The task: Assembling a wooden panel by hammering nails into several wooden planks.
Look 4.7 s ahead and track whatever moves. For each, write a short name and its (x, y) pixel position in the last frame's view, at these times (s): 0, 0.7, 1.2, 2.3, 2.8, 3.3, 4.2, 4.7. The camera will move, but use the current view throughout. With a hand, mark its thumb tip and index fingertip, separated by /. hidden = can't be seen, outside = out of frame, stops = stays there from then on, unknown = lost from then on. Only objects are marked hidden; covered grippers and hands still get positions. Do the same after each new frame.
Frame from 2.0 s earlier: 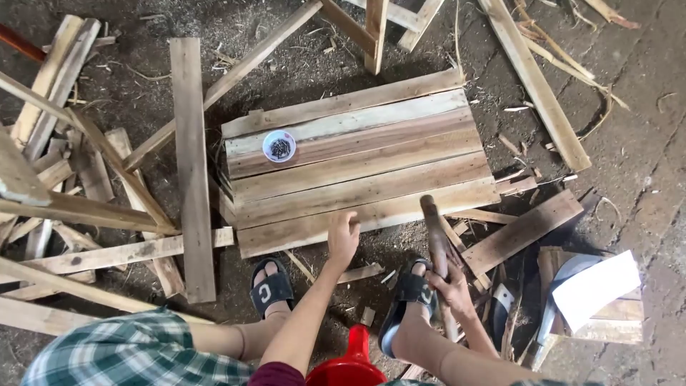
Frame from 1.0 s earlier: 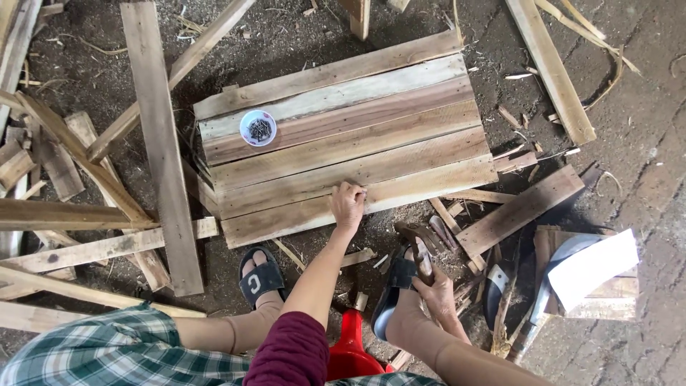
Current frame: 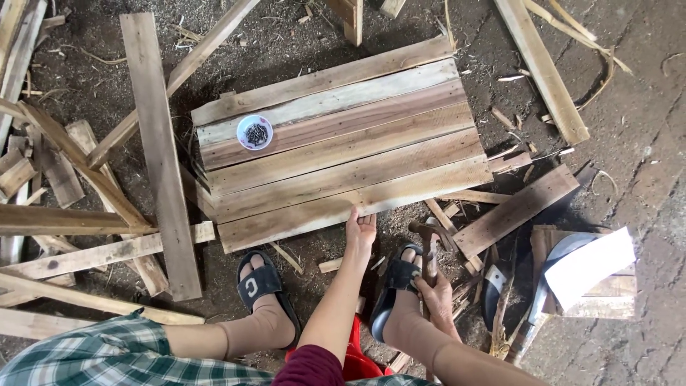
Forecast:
claw hammer: (430, 258) (408, 232) (390, 215) (389, 216) (390, 223) (391, 211) (395, 208) (397, 208)
left hand: (353, 207)/(357, 207) (366, 194)/(361, 193) (364, 197)/(360, 202) (359, 197)/(348, 177) (356, 204)/(351, 179) (362, 215)/(351, 180) stops
right hand: (416, 278)/(417, 273) (398, 253)/(405, 249) (390, 235)/(399, 227) (388, 233)/(396, 226) (389, 235)/(397, 222) (385, 222)/(395, 218) (386, 220)/(393, 219) (389, 224)/(392, 227)

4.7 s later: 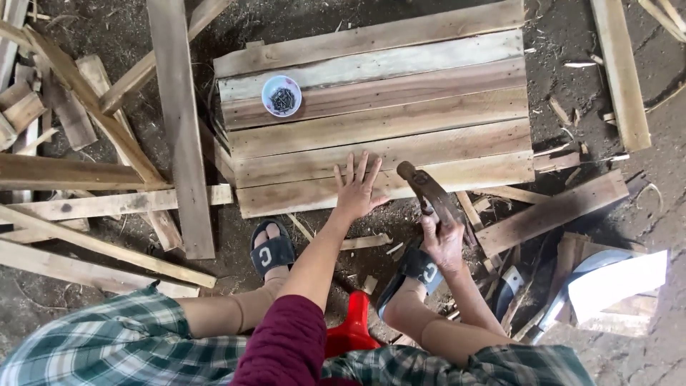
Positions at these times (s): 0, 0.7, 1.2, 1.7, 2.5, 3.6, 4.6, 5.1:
claw hammer: (432, 199) (432, 196) (405, 199) (412, 194) (441, 210) (499, 168) (372, 240) (363, 223)
left hand: (389, 198)/(380, 158) (387, 201)/(380, 160) (387, 200)/(379, 160) (387, 200)/(381, 158) (381, 207)/(392, 179) (364, 191)/(373, 166) (354, 200)/(348, 156) (355, 200)/(349, 157)
right hand: (420, 216)/(423, 219) (426, 202)/(423, 209) (400, 216)/(414, 211) (402, 209)/(413, 209) (430, 223)/(433, 223) (468, 203)/(488, 198) (374, 221)/(384, 220) (348, 223)/(356, 218)

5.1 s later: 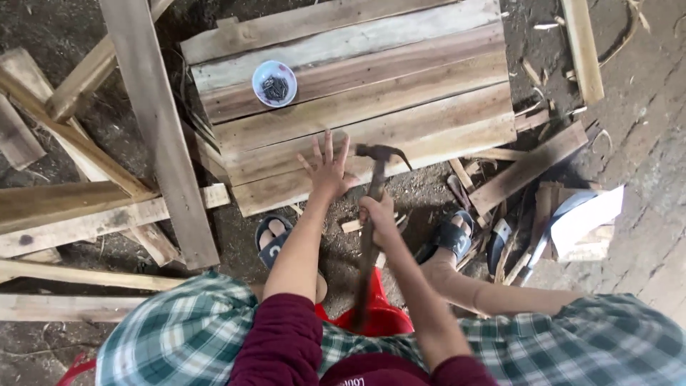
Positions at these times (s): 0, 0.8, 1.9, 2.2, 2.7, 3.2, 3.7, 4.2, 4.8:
claw hammer: (374, 202) (415, 210) (404, 222) (406, 227) (400, 229) (405, 225) (413, 220) (413, 216) (424, 214)
small plastic cup of nails: (274, 84) (274, 84) (245, 229) (245, 227) stops
wooden plank panel: (352, 100) (352, 100) (352, 100) (352, 100) (352, 100) (371, 88) (389, 96) (393, 68) (399, 72)
left hand: (358, 180)/(347, 137) (288, 127)/(281, 115) (230, 217)/(232, 211) (226, 224)/(226, 219) (344, 183)/(343, 186) (362, 167)/(365, 166) (386, 157)/(386, 161) (395, 106)/(382, 108) (398, 105)/(383, 109)
right hand: (359, 204)/(366, 198) (419, 188)/(424, 187) (418, 196)/(425, 196) (417, 200)/(424, 201) (415, 200)/(420, 202) (416, 198)/(419, 201) (421, 196)/(426, 198) (425, 192)/(428, 194) (441, 190)/(444, 189)

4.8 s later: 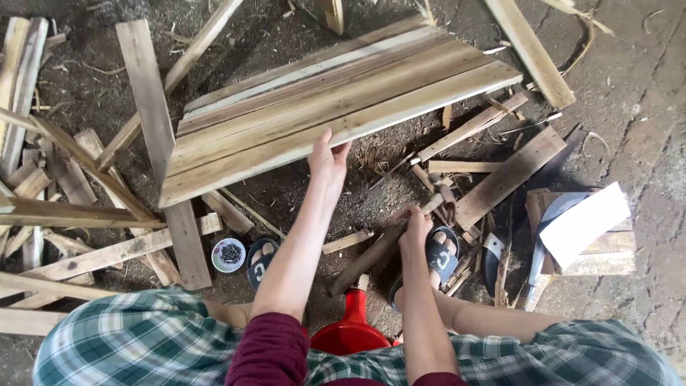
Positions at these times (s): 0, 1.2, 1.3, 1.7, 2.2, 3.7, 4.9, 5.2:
claw hammer: (397, 234) (473, 203) (460, 205) (400, 186) (377, 162) (352, 158) (335, 140) (333, 128)
wooden plank panel: (334, 107) (273, 175) (266, 177) (268, 171) (273, 167) (266, 148) (275, 148) (267, 152)
left hand: (328, 130)/(323, 137) (235, 163)/(241, 165) (231, 160)/(236, 162) (228, 142)/(229, 143) (189, 107)/(197, 119) (202, 96)/(198, 115) (269, 137)/(227, 116) (263, 158)/(234, 137)
right hand: (408, 209)/(413, 209) (456, 213)/(458, 206) (442, 223)/(446, 214) (381, 200)/(393, 183) (311, 152)/(313, 132) (309, 156)/(307, 129) (321, 135)/(324, 139) (332, 123)/(330, 111)

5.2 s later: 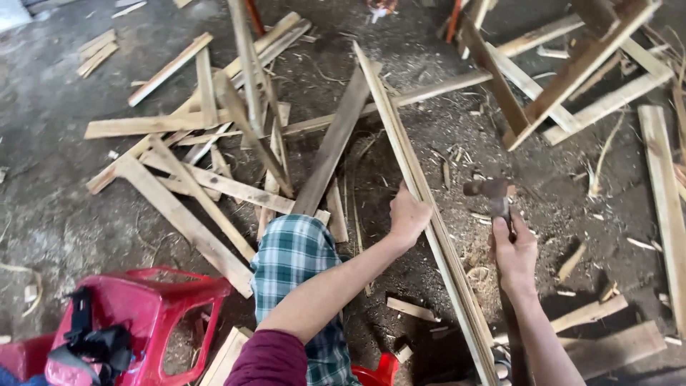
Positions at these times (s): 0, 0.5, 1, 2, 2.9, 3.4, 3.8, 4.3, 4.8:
claw hammer: (503, 225) (475, 231) (488, 241) (479, 341) (471, 306) stops
wooden plank panel: (423, 204) (410, 220) (423, 217) (426, 209) stops
left hand: (429, 209)/(413, 180) (409, 225)/(400, 205) (425, 197)/(422, 180) (429, 166)/(414, 163) (432, 166)/(415, 158) (436, 166)/(418, 159) (436, 166)/(417, 159) (438, 167)/(420, 158) (443, 167)/(423, 158)
right hand: (500, 220)/(500, 210) (466, 231)/(469, 220) (476, 234)/(479, 224) (472, 295)/(484, 301) (424, 197)/(424, 195) stops

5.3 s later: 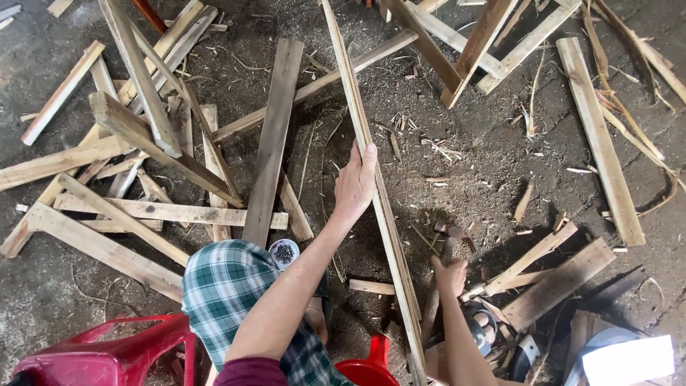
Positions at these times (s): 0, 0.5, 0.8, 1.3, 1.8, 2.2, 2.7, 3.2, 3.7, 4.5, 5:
claw hammer: (438, 279) (441, 269) (439, 208) (420, 218) (412, 211) (424, 217) (420, 213) (411, 209) (419, 216) (430, 211) (465, 259)
left hand: (375, 147)/(362, 142) (373, 148)/(361, 142) (373, 142)/(358, 138) (373, 142)/(362, 137) (372, 140)/(359, 138) (373, 144)/(360, 139) (375, 144)/(362, 138) (373, 143)/(360, 138) (370, 146)/(358, 137) (374, 142)/(359, 135) (361, 189)/(343, 146)
right hand: (430, 258)/(451, 263) (430, 253)/(440, 249) (417, 214)/(433, 202) (409, 224)/(420, 209) (406, 221)/(415, 202) (420, 232)/(425, 214) (420, 231)/(424, 207) (409, 226)/(414, 200) (416, 227)/(423, 201) (420, 221)/(431, 187) (461, 230)/(477, 219)

